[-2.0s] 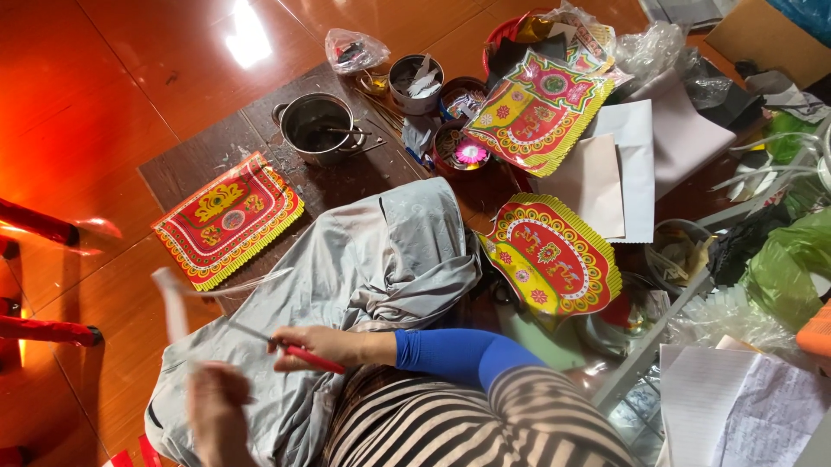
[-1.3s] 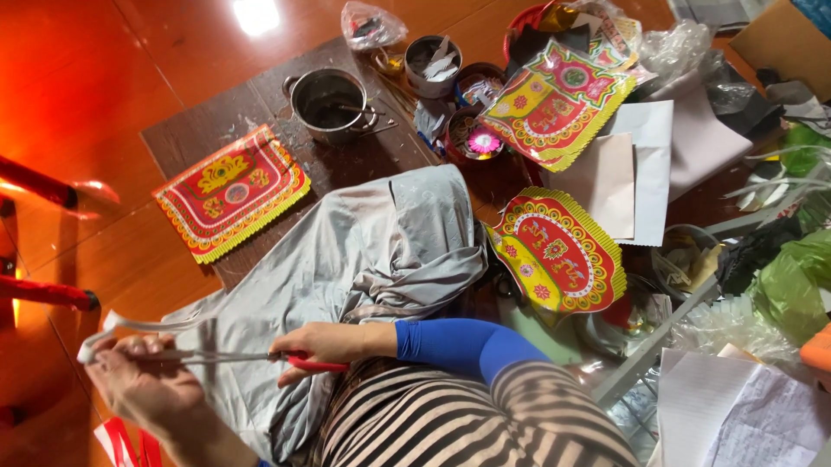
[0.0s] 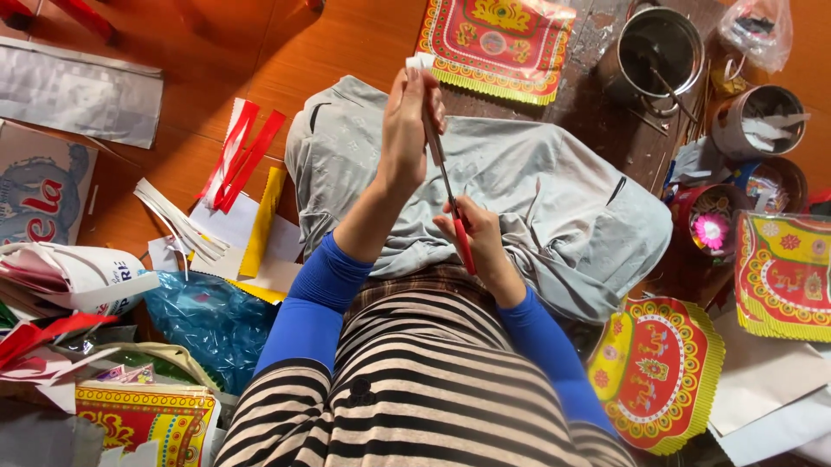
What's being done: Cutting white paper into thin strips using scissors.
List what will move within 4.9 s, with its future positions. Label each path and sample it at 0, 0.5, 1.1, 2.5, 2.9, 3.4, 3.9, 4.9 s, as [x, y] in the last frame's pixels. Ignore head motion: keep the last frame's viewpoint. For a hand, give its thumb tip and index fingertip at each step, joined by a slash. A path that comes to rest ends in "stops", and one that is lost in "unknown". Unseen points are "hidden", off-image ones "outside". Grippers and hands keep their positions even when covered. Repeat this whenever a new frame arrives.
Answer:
red-handled scissors: [453, 208] [452, 205] [453, 214] [458, 209] [459, 209] [458, 219] [443, 199] [436, 210]
folded white paper strip: [427, 104] [430, 120] [410, 99] [449, 173] [451, 189] [453, 234] [444, 180] [426, 175]
left hand: [413, 72]/[433, 85] [407, 76]/[433, 91] [392, 64]/[415, 80] [434, 132]/[435, 133] [438, 126]/[439, 129] [441, 156]/[447, 158] [427, 155]/[426, 154] [410, 154]/[407, 155]

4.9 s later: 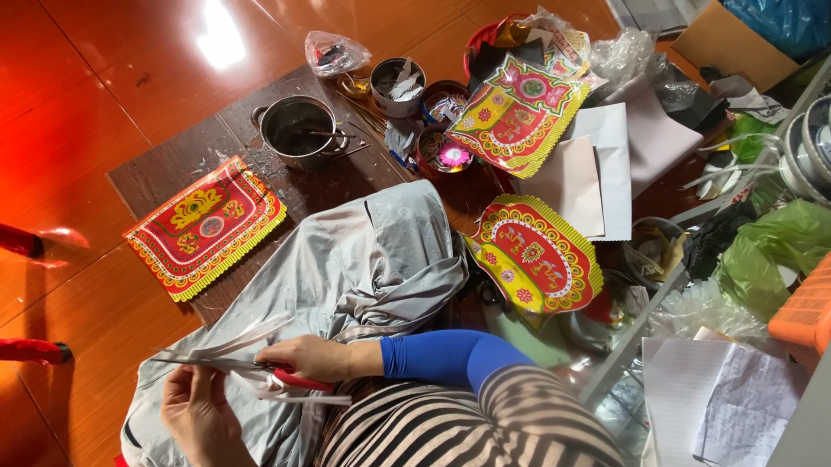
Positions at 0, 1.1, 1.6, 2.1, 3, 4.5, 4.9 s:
red-handled scissors: [260, 368] [275, 340] [266, 377] [270, 382] [270, 387] [271, 362] [272, 363]
folded white paper strip: [227, 357] [129, 413] [190, 389] [188, 390] [189, 393] [173, 366] [162, 367]
left hand: [194, 364]/[194, 367] [72, 443]/[60, 448] [133, 404]/[130, 413] [136, 401]/[134, 410] [134, 398]/[122, 396] [125, 377]/[119, 370] [124, 372]/[123, 363]
right hand: [273, 381]/[257, 363] [270, 363]/[271, 349] [279, 404]/[267, 383] [281, 409]/[271, 389] [285, 415]/[273, 393] [284, 390]/[263, 378] [281, 385]/[263, 375]

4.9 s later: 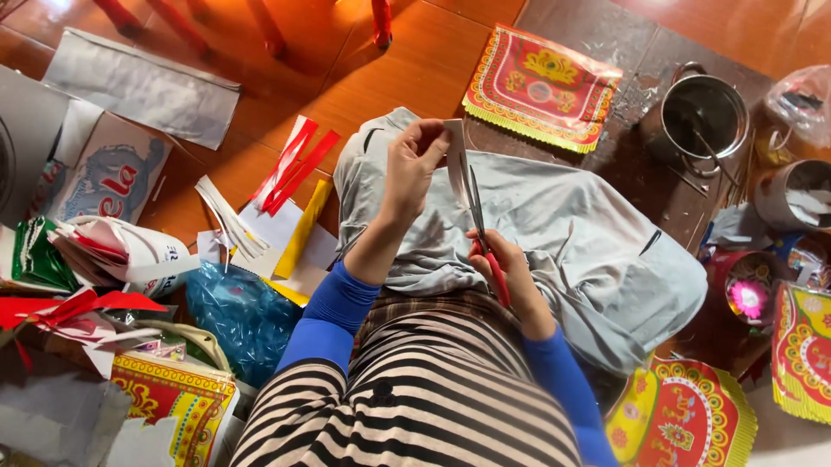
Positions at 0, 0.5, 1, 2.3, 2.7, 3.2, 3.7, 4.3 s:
red-handled scissors: [483, 240] [483, 234] [494, 224] [517, 227] [499, 198] [518, 215] [502, 214] [517, 227]
folded white paper strip: [457, 158] [463, 162] [487, 191] [469, 264] [448, 215] [215, 198] [220, 188] hidden
bundle of thin white paper strips: [229, 218] [229, 218] [229, 218] [229, 218] [229, 218] [224, 205] [219, 189] [231, 184]
left hand: [446, 134]/[449, 127] [459, 149]/[461, 143] [483, 185]/[483, 180] [473, 230]/[478, 225] [416, 234]/[428, 223] [227, 198]/[221, 197] [256, 213]/[211, 200] [412, 176]/[410, 151]
right hand: [468, 257]/[468, 237] [467, 246]/[468, 231] [477, 229]/[478, 216] [502, 245]/[511, 221] [493, 205]/[505, 189] [509, 221]/[513, 213] [494, 222]/[495, 217] [504, 232]/[519, 220]

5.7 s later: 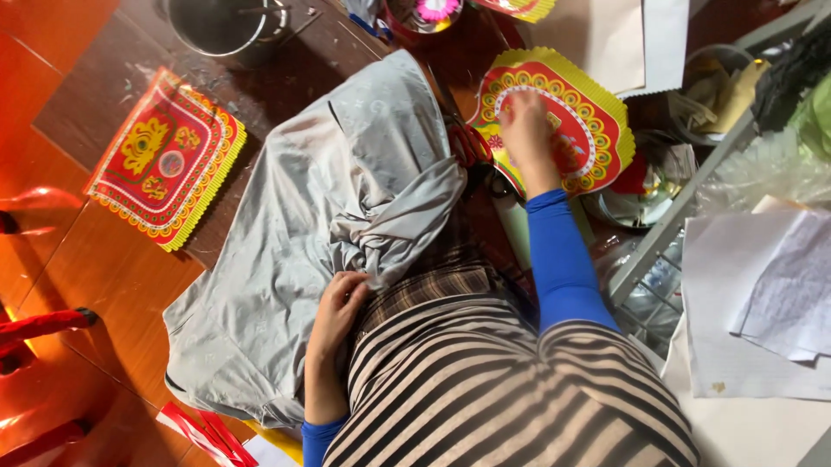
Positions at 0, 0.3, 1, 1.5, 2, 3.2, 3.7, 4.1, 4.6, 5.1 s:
rounded red and yellow decorative paper: [552, 123] [547, 132] hidden hidden hidden outside stops
small grey object: hidden hidden hidden hidden hidden hidden hidden hidden [708, 49] [519, 22]
left hand: [367, 287]/[368, 280] [316, 283]/[325, 270] [241, 296]/[248, 286] [242, 285]/[246, 276] [213, 295]/[216, 288] unknown
right hand: [502, 112]/[509, 93] [563, 101]/[595, 70] unknown

